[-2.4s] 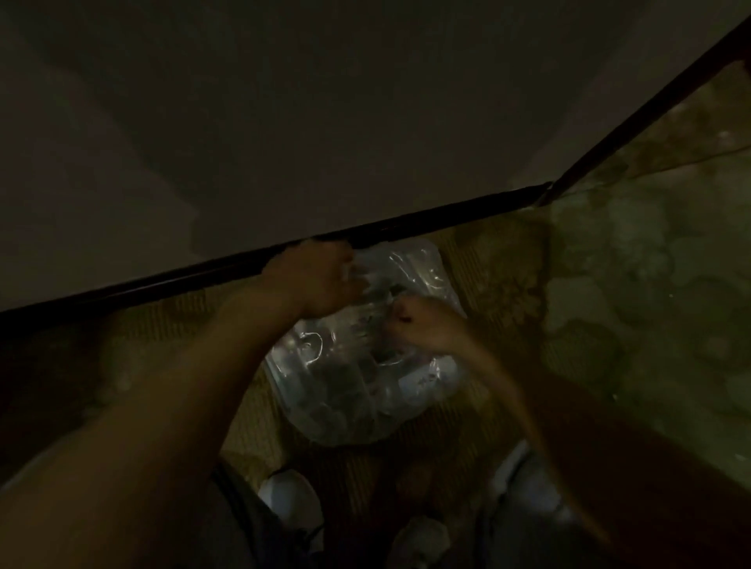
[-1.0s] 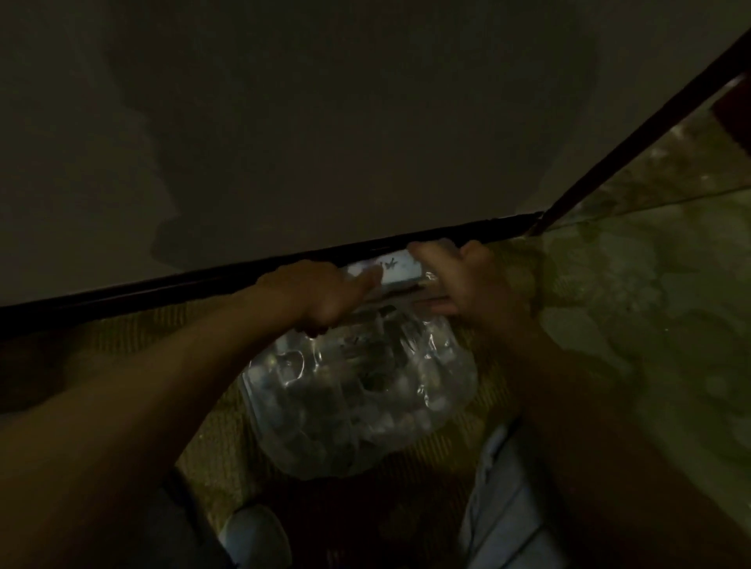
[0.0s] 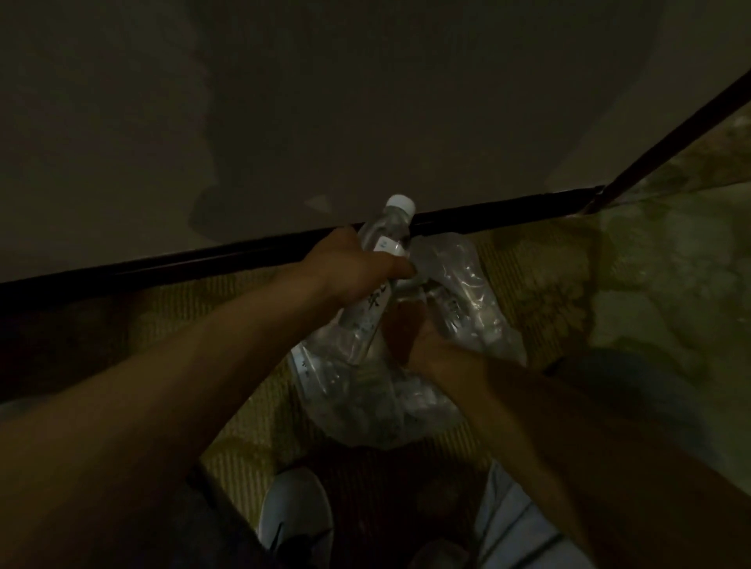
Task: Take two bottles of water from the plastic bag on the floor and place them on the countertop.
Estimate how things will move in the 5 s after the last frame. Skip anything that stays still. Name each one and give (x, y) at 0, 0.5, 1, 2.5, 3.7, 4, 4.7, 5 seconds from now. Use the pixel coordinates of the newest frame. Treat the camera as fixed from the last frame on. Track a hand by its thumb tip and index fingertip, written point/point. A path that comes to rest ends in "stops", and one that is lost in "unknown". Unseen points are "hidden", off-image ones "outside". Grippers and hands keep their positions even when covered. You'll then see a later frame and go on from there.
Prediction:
right hand: (394, 324)/(397, 313) (411, 324)/(409, 312) (416, 342)/(417, 320) unknown

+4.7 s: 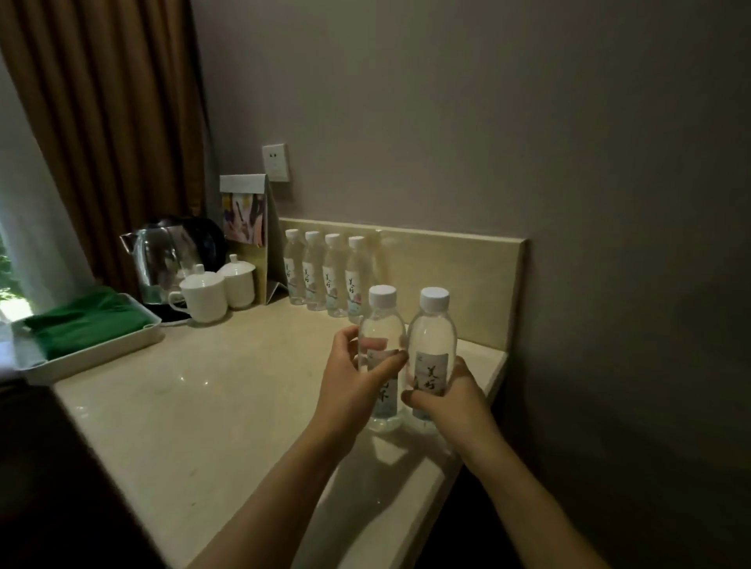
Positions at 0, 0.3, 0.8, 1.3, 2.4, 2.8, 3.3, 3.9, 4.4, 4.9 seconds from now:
clear water bottle with white cap: (381, 359) (379, 334) (384, 307) (391, 294) (391, 288) stops
clear water bottle with white cap: (431, 360) (422, 338) (412, 306) (418, 296) (421, 292) (419, 291) stops
left hand: (406, 352)/(376, 325) (400, 337)/(374, 309) (394, 347)/(375, 324) (393, 325)/(374, 316) (387, 318)/(377, 313) stops
right hand: (402, 395)/(428, 359) (398, 368)/(426, 344) (386, 334)/(416, 323) (394, 323)/(421, 319) (399, 315)/(424, 322) (398, 320)/(423, 319) (400, 319)/(427, 318) (396, 317)/(421, 317) stops

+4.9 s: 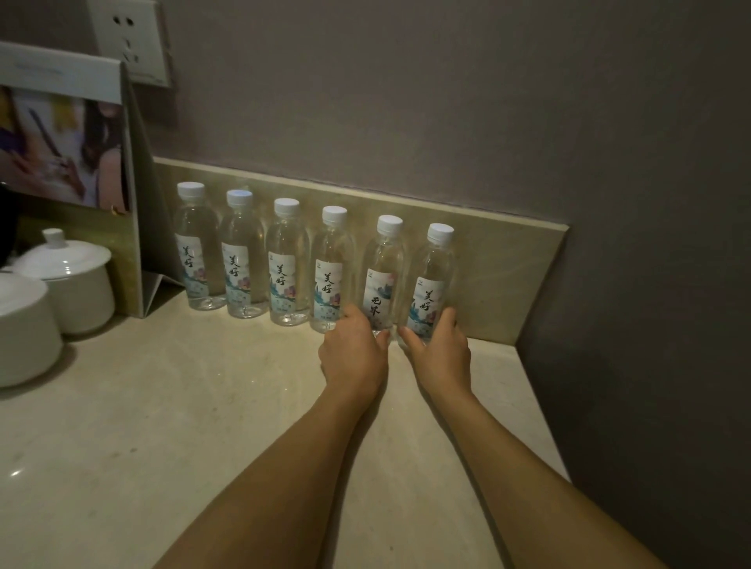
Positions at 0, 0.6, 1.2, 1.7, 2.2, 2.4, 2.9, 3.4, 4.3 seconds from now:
left hand: (385, 324)/(358, 316) (385, 325)/(357, 317) (387, 326)/(366, 322) (449, 312)/(438, 322) outside/(743, 394) outside outside outside outside
right hand: (402, 325)/(432, 321) (402, 325)/(431, 320) (394, 326)/(430, 319) (471, 317)/(502, 301) outside outside outside outside outside

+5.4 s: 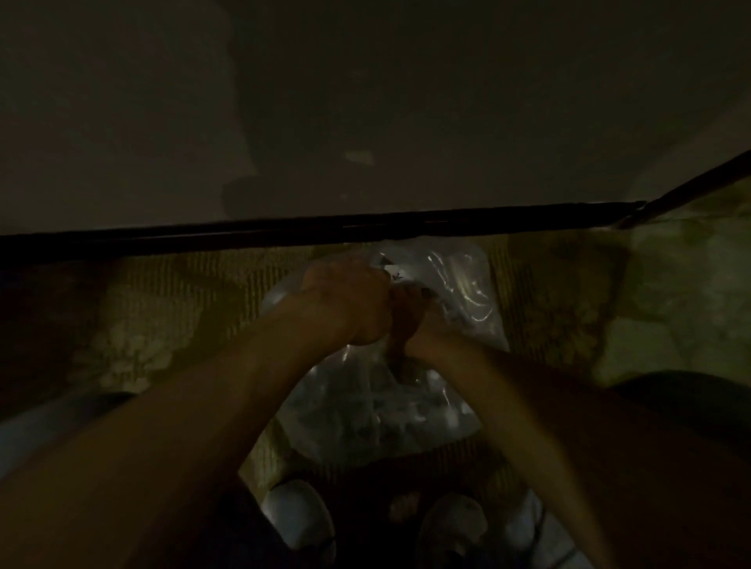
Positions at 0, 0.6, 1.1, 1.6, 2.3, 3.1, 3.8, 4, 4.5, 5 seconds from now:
clear water bottle with white cap: hidden hidden (392, 329) (315, 330) (312, 341) (337, 472) hidden hidden hidden hidden
left hand: (387, 302)/(380, 279) (387, 312)/(359, 306) (432, 276)/(426, 296) (379, 324)/(353, 287) (360, 355)/(335, 311) (402, 388)/(375, 408) unknown
right hand: (383, 317)/(386, 298) (375, 313)/(388, 305) (390, 297)/(371, 305) (404, 327)/(411, 300) (391, 329)/(394, 301) (568, 446)/(528, 439) unknown

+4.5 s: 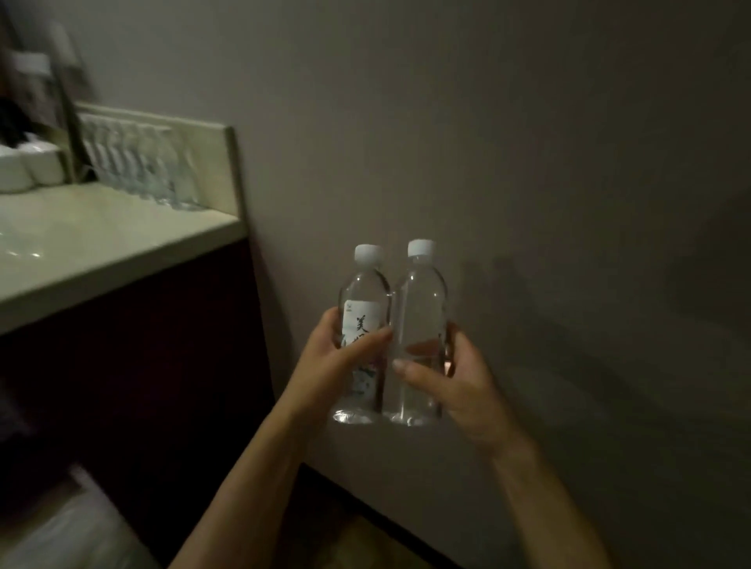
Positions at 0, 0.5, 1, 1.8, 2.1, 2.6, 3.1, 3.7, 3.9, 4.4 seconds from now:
clear water bottle with white cap: (361, 336) (33, 257) outside (80, 190) (113, 186) (124, 175) (131, 177) stops
clear water bottle with white cap: (418, 333) (136, 272) outside (145, 205) (159, 192) (187, 183) (201, 179) stops
left hand: (388, 334)/(373, 314) (75, 246)/(52, 224) outside (102, 203)/(84, 172) (127, 197)/(120, 173) (133, 186)/(126, 162) (135, 191)/(133, 172) (135, 193)/(137, 178) stops
right hand: (398, 368)/(409, 320) (90, 247)/(135, 200) outside (107, 210)/(142, 183) (128, 197)/(158, 178) (153, 196)/(187, 191) (171, 195)/(201, 195) (178, 194)/(208, 194) stops

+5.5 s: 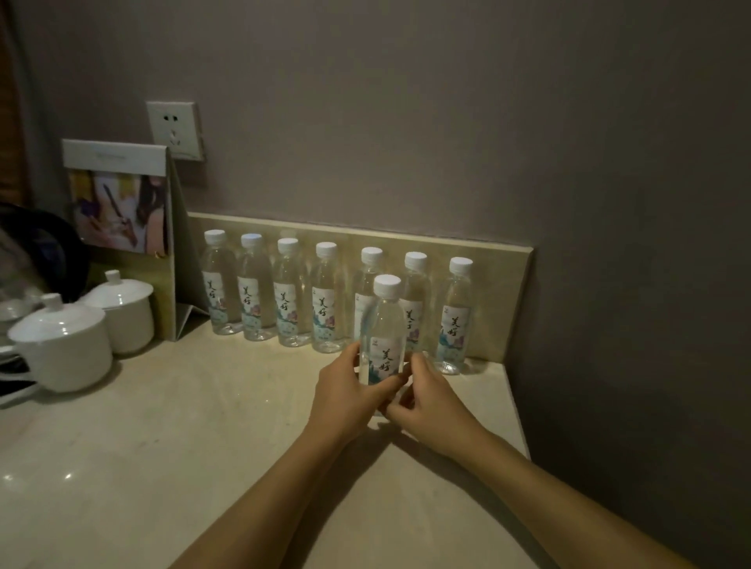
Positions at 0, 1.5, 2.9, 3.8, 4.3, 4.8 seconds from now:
clear water bottle with white cap: (383, 344) (225, 295) stops
left hand: (401, 376)/(380, 342) (226, 318)/(214, 312) (217, 316)/(214, 310) (221, 319)/(214, 309) stops
right hand: (377, 398)/(390, 370) (216, 327)/(234, 321) (221, 328)/(241, 318) stops

